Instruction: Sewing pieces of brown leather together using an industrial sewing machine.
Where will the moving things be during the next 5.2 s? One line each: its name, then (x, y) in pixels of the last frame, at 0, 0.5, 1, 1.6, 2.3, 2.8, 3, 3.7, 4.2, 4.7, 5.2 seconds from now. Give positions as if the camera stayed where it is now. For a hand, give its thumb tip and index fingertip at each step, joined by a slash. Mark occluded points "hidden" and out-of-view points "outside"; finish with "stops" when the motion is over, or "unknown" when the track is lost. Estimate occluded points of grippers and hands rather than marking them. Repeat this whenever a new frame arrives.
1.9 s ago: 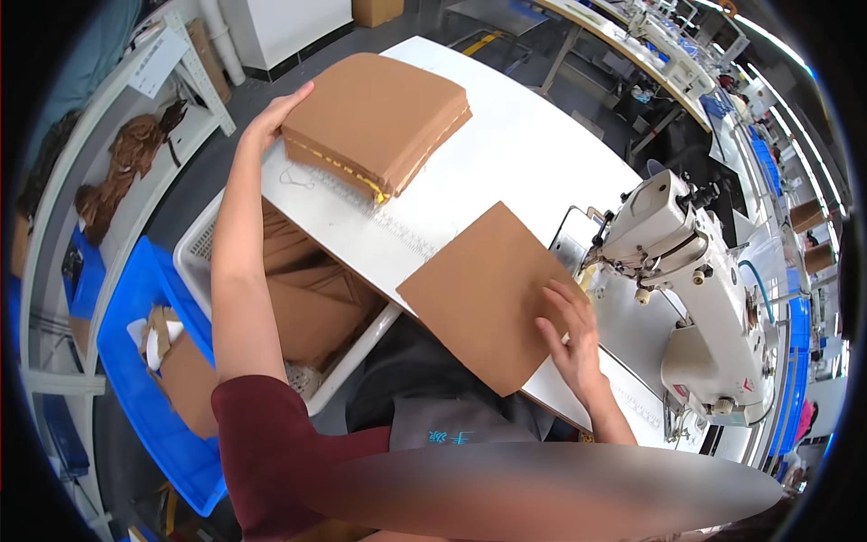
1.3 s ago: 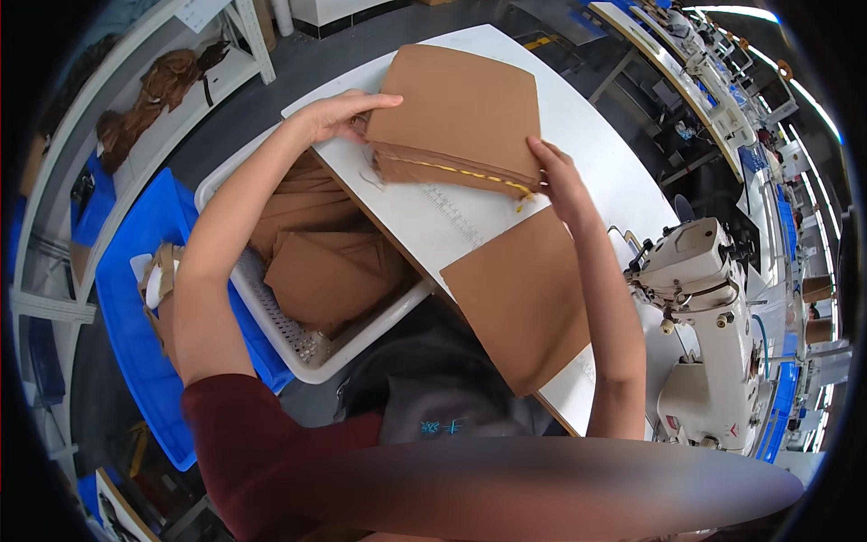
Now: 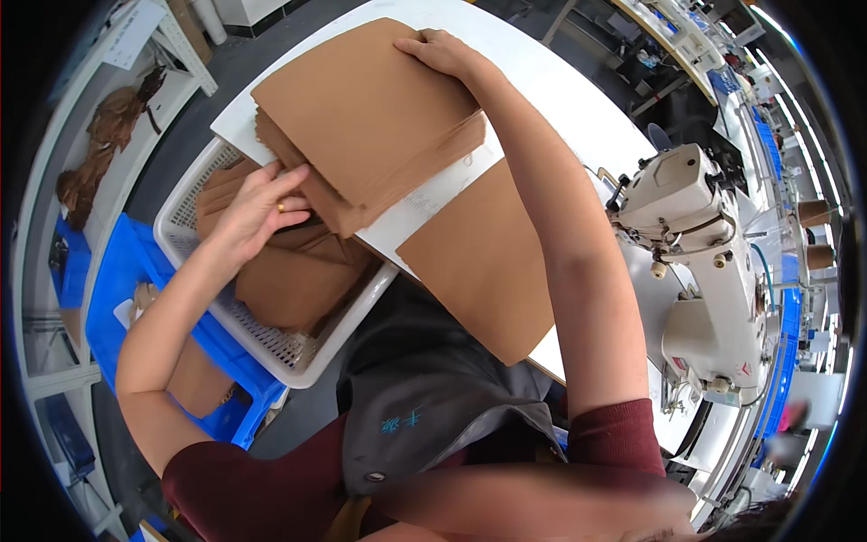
stack of brown leather pieces: (368, 117) (371, 114) (401, 106) (390, 106) (390, 104) (390, 105) (391, 104) (374, 124) (376, 98) stops
left hand: (305, 162)/(309, 158) (331, 178)/(339, 197) (315, 131)/(315, 153) (348, 48)/(326, 56) (322, 54)/(308, 56) (278, 87)/(295, 96) (302, 57)/(309, 71) (312, 129)/(320, 122) (303, 100)/(315, 99) (286, 102)/(302, 99) (364, 225)/(348, 182)
right hand: (391, 43)/(415, 44) (425, 47)/(446, 67) (462, 41)/(473, 56) (476, 96)/(477, 83) (476, 117)/(482, 112) (418, 115)/(434, 83) (415, 117)/(430, 86) (456, 148)/(446, 149) (430, 170)/(456, 143) (529, 285)/(538, 254) (594, 319)/(602, 299)

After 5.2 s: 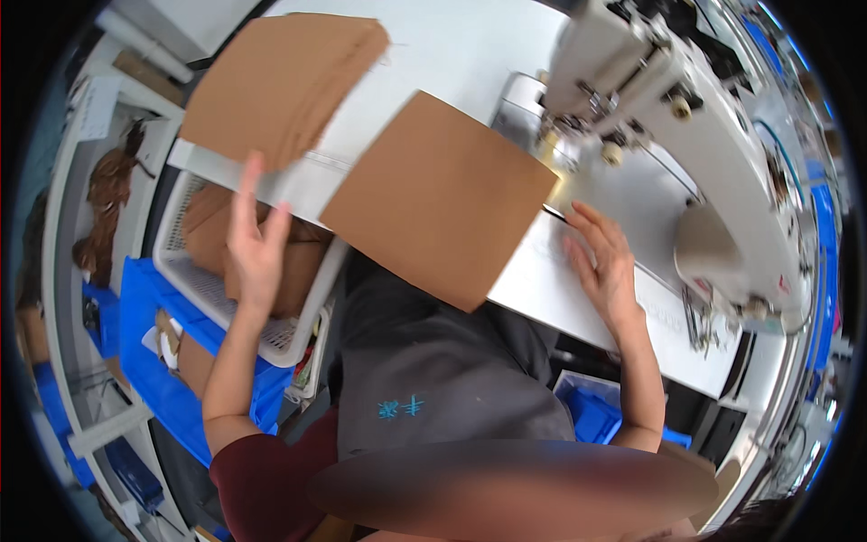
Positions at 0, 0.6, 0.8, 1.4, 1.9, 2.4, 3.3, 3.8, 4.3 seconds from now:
single brown leather piece: (439, 198) (440, 200) (439, 203) (450, 178) (414, 190) (446, 170) (442, 172) (440, 167) (432, 157)
left hand: (275, 200)/(255, 168) (408, 282)/(425, 272) (406, 281)/(420, 274) (362, 210)/(384, 187) (405, 261)/(418, 249) (485, 156)/(472, 146) (488, 146)/(470, 138) (483, 145)/(472, 135) (487, 189)/(510, 168)
right hand: (571, 243)/(573, 216) (558, 250)/(558, 225) (526, 263)/(528, 232) (489, 297)/(494, 259) (506, 254)/(503, 220) (512, 252)/(507, 226) (542, 226)/(536, 195) (536, 221)/(518, 185) (809, 289)/(825, 284)

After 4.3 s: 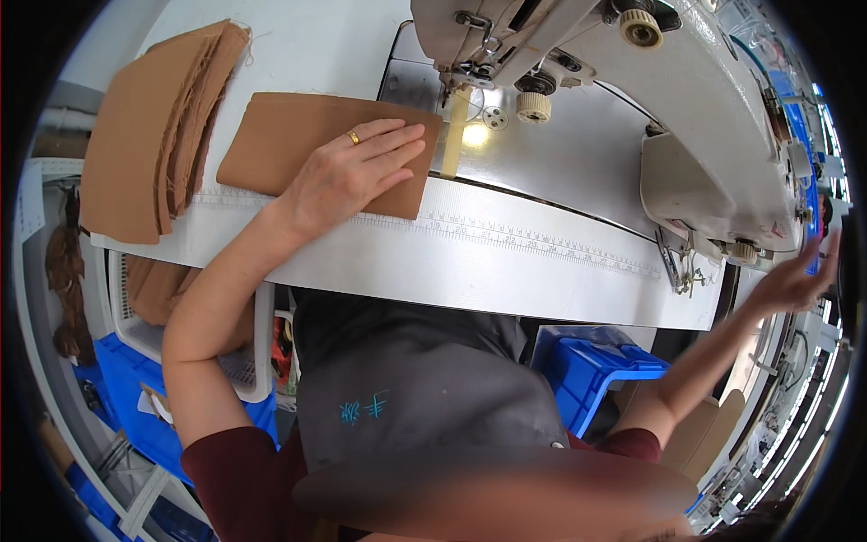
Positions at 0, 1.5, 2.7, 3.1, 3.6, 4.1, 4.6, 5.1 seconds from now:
metal thread snips: (668, 260) (668, 260) (668, 260) (668, 260) (672, 259) (504, 130) (479, 181) (610, 139)
left hand: (399, 170)/(420, 140) (406, 162)/(425, 134) (448, 118)/(434, 90) (443, 105)/(428, 101) (416, 98)/(419, 90) (416, 165)/(416, 172) (399, 151)/(406, 155) (410, 211)/(415, 207)
right hand: (809, 243)/(826, 238) (630, 196)/(626, 186) (811, 248)/(816, 243) (805, 270)/(800, 265) (671, 282)/(680, 274) (515, 139)/(514, 117) (494, 192)/(473, 170) (499, 154)/(485, 131)

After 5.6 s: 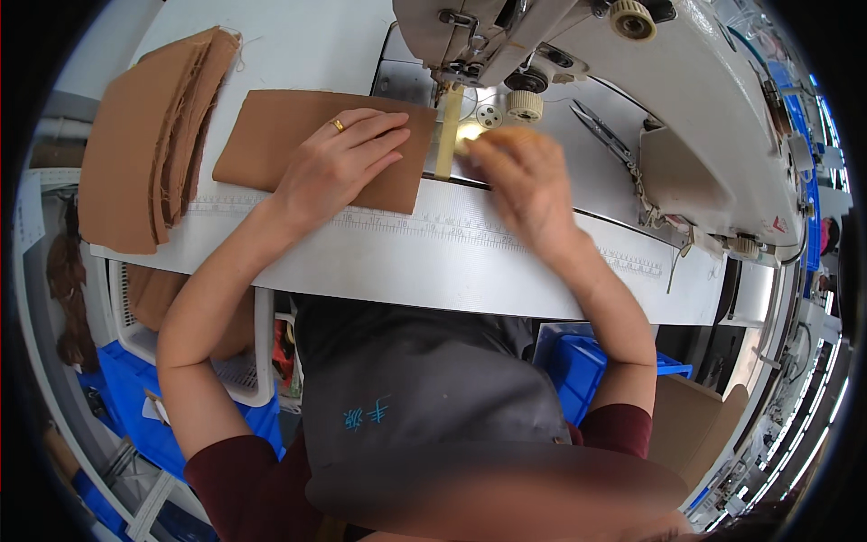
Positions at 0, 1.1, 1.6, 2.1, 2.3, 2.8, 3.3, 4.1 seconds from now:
single brown leather piece: (322, 149) (336, 151) (333, 146) (338, 118) (336, 120) (338, 120) (340, 118) (336, 113)
left hand: (390, 155)/(400, 130) (411, 114)/(392, 106) (412, 155)/(423, 128) (423, 133)/(437, 105) (423, 131)/(437, 102) (422, 130)/(435, 102) (422, 130)/(437, 101) (422, 143)/(434, 106)
right hand: (489, 166)/(477, 137) (439, 211)/(425, 172) (446, 194)/(437, 149) (835, 247)/(833, 244) (804, 229)/(795, 219) (805, 238)/(795, 228) (812, 259)/(815, 256) (523, 99)/(534, 89)

